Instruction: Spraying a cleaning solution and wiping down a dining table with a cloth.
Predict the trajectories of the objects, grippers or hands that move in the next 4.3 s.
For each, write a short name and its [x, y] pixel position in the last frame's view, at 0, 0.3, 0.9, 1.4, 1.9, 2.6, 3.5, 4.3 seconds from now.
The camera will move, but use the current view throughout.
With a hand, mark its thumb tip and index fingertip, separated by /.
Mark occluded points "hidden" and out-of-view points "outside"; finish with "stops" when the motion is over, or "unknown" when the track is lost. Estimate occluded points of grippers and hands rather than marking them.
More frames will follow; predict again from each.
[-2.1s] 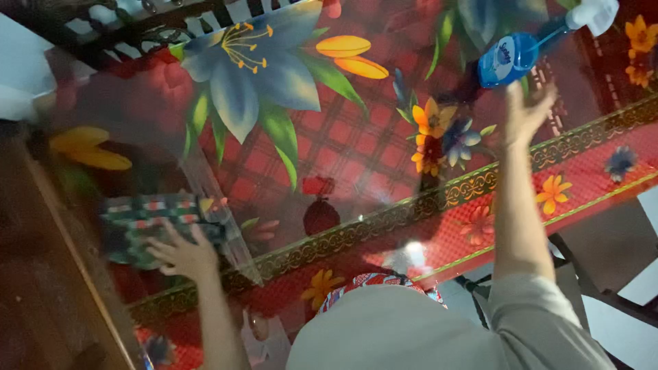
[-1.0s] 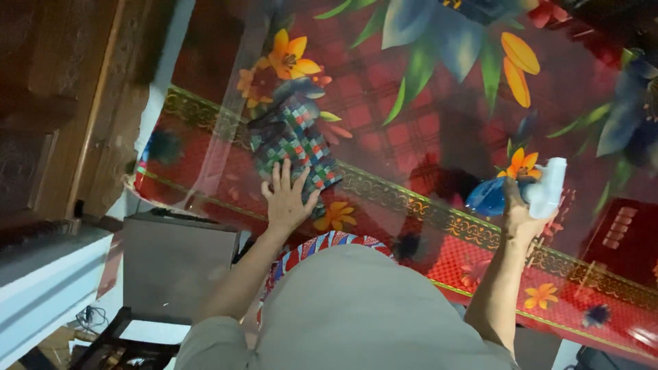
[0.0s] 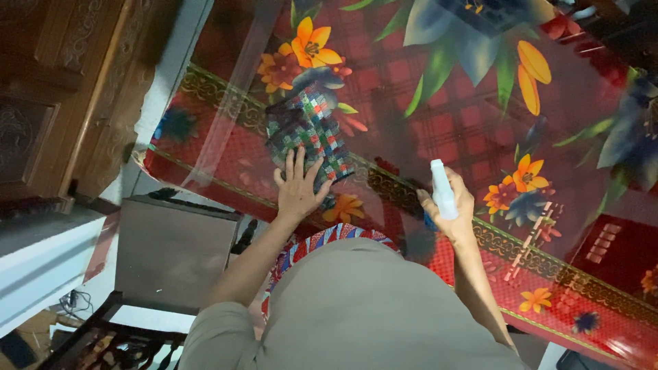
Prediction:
multicolored checkered cloth: [309, 139] [312, 137] [319, 132] [320, 117] [306, 126] [312, 130] stops
blue spray bottle with white trigger: [438, 203] [420, 204] [478, 214] [496, 233] [512, 237] [570, 254] [584, 275] [611, 261]
left hand: [329, 181]/[321, 159] [331, 181]/[325, 159] [337, 176]/[329, 153] [334, 157]/[326, 135] [329, 154]/[316, 137] [331, 153]/[321, 138] [333, 147]/[325, 132] [333, 148]/[322, 135]
right hand: [419, 195]/[436, 175] [404, 200]/[419, 180] [468, 197]/[492, 182] [491, 211]/[523, 200] [505, 212]/[522, 210] [562, 227]/[588, 221] [598, 249]/[618, 266] [605, 242]/[643, 242]

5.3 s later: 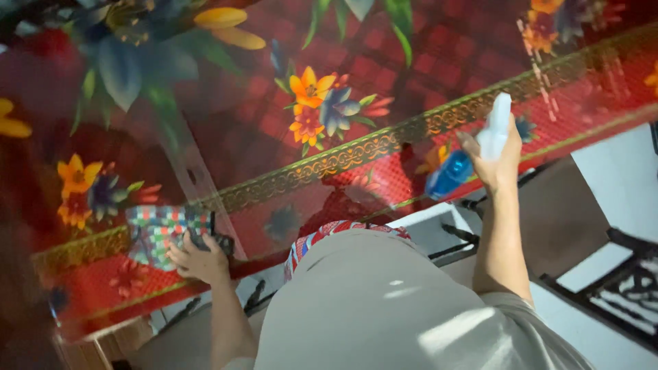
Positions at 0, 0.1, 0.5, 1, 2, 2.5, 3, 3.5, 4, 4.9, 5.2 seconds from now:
multicolored checkered cloth: [172, 234] [175, 234] [163, 240] [167, 251] [162, 245] [161, 243] [161, 263] [118, 293] [138, 260] [99, 274] [150, 200]
blue spray bottle with white trigger: [468, 159] [462, 164] [386, 179] [259, 254] [317, 195] [308, 146] [335, 95] [380, 112] stops
left hand: [204, 234]/[185, 232] [208, 234]/[189, 231] [201, 241]/[180, 238] [205, 250]/[186, 249] [207, 244]/[187, 243] [199, 244]/[182, 240] [203, 260]/[181, 259] [160, 281]/[133, 287] [199, 250]/[167, 248] [113, 309]/[89, 315] [81, 272]/[50, 286]
right hand: [457, 136]/[489, 111] [448, 144]/[474, 116] [362, 182]/[370, 156] [243, 271]/[222, 255] [286, 207]/[284, 183] [285, 147]/[291, 127] [322, 87]/[342, 61] [319, 179]/[320, 170] [215, 240]/[201, 229] [108, 305]/[78, 295] [159, 231]/[138, 211]

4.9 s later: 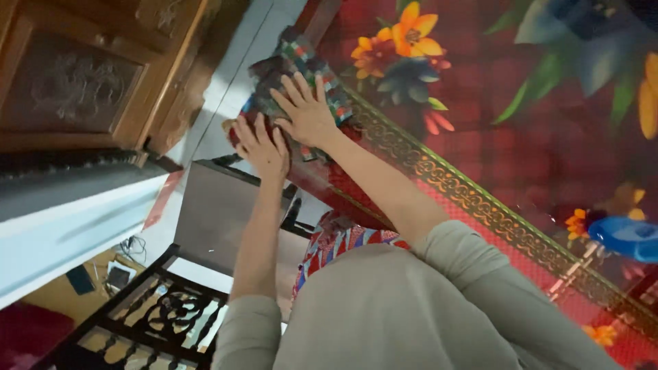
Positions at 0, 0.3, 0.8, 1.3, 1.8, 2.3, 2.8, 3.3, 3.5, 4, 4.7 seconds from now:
multicolored checkered cloth: [300, 90] [401, 84] [448, 113] outside [530, 109] [420, 36] outside [549, 141] [494, 100] outside [542, 114]
left hand: [276, 127]/[259, 111] [285, 71]/[259, 55] [295, 44]/[269, 33] [285, 37]/[265, 28] [292, 44]/[265, 38] [298, 44]/[268, 32] [292, 44]/[271, 35] [301, 50]/[276, 40] [301, 49]/[274, 36] [295, 42]/[271, 35] [295, 48]/[269, 39]
right hand: [276, 119]/[272, 88] [372, 111]/[382, 80] [409, 117]/[444, 97] [305, 6]/outside [504, 102]/[528, 84] [377, 36]/[408, 9] outside [538, 118]/[564, 120] [459, 84]/[496, 76] outside [522, 100]/[550, 91]

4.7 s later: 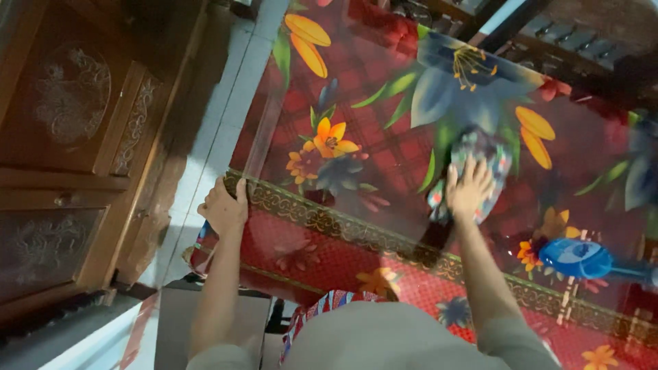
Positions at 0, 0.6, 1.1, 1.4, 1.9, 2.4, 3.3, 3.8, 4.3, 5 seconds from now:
multicolored checkered cloth: [471, 175] [305, 95] [359, 39] [452, 104] [379, 157] [304, 28] [534, 135] [446, 119] [364, 87] [515, 186]
right hand: [450, 167]/[469, 155] [277, 121]/[280, 91] [334, 49]/[344, 25] [425, 105]/[444, 86] [347, 166]/[363, 139] [277, 40]/[278, 15] [518, 118]/[542, 116] [414, 103]/[443, 103] [343, 101]/[346, 77] [505, 163]/[525, 171]

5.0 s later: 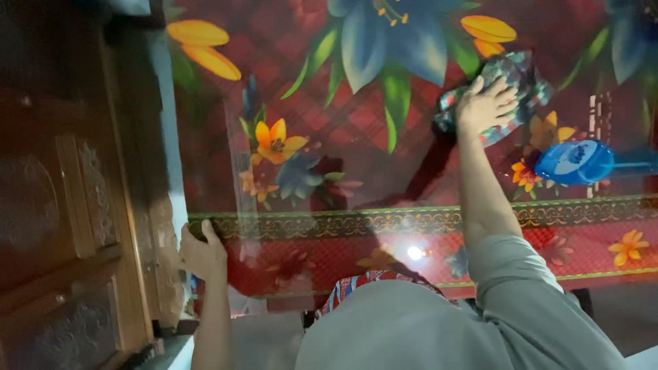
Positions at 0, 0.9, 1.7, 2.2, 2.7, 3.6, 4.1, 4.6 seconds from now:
multicolored checkered cloth: [496, 98] [387, 99] [376, 114] [335, 159] [466, 155] [395, 179] [487, 203] [277, 190]
left hand: [202, 221]/[186, 226] [201, 219]/[181, 219] [206, 221]/[187, 225] [202, 225]/[179, 227] [202, 221]/[182, 225] [221, 216]/[197, 216] [492, 225]/[491, 197] [288, 209]/[266, 195]
right hand: [476, 77]/[501, 76] [366, 119]/[369, 94] [347, 110]/[369, 98] [330, 187]/[325, 169] [444, 150]/[465, 141] [374, 202]/[377, 181] [537, 211]/[545, 199] [542, 184]/[543, 174]

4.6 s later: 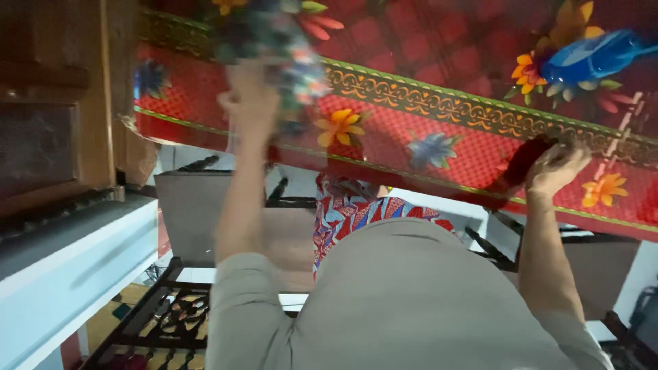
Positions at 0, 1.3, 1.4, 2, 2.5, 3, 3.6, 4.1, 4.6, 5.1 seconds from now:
multicolored checkered cloth: [270, 64] [258, 76] [217, 78] [377, 107] [438, 106] [274, 80] outside outside outside outside
left hand: [279, 93]/[257, 64] [278, 108]/[264, 79] [237, 94]/[210, 71] [395, 146]/[382, 113] [443, 135]/[445, 102] [299, 97]/[266, 76] outside [421, 15]/outside [433, 34]/outside outside
right hand: [563, 149]/[571, 137] [570, 113]/[588, 118] [572, 114]/[592, 118] [564, 121]/[578, 125] [569, 124]/[584, 126] [555, 97]/[583, 92] [554, 92]/[579, 92] [554, 98]/[579, 97] [543, 104]/[573, 106] [533, 101]/[569, 108]

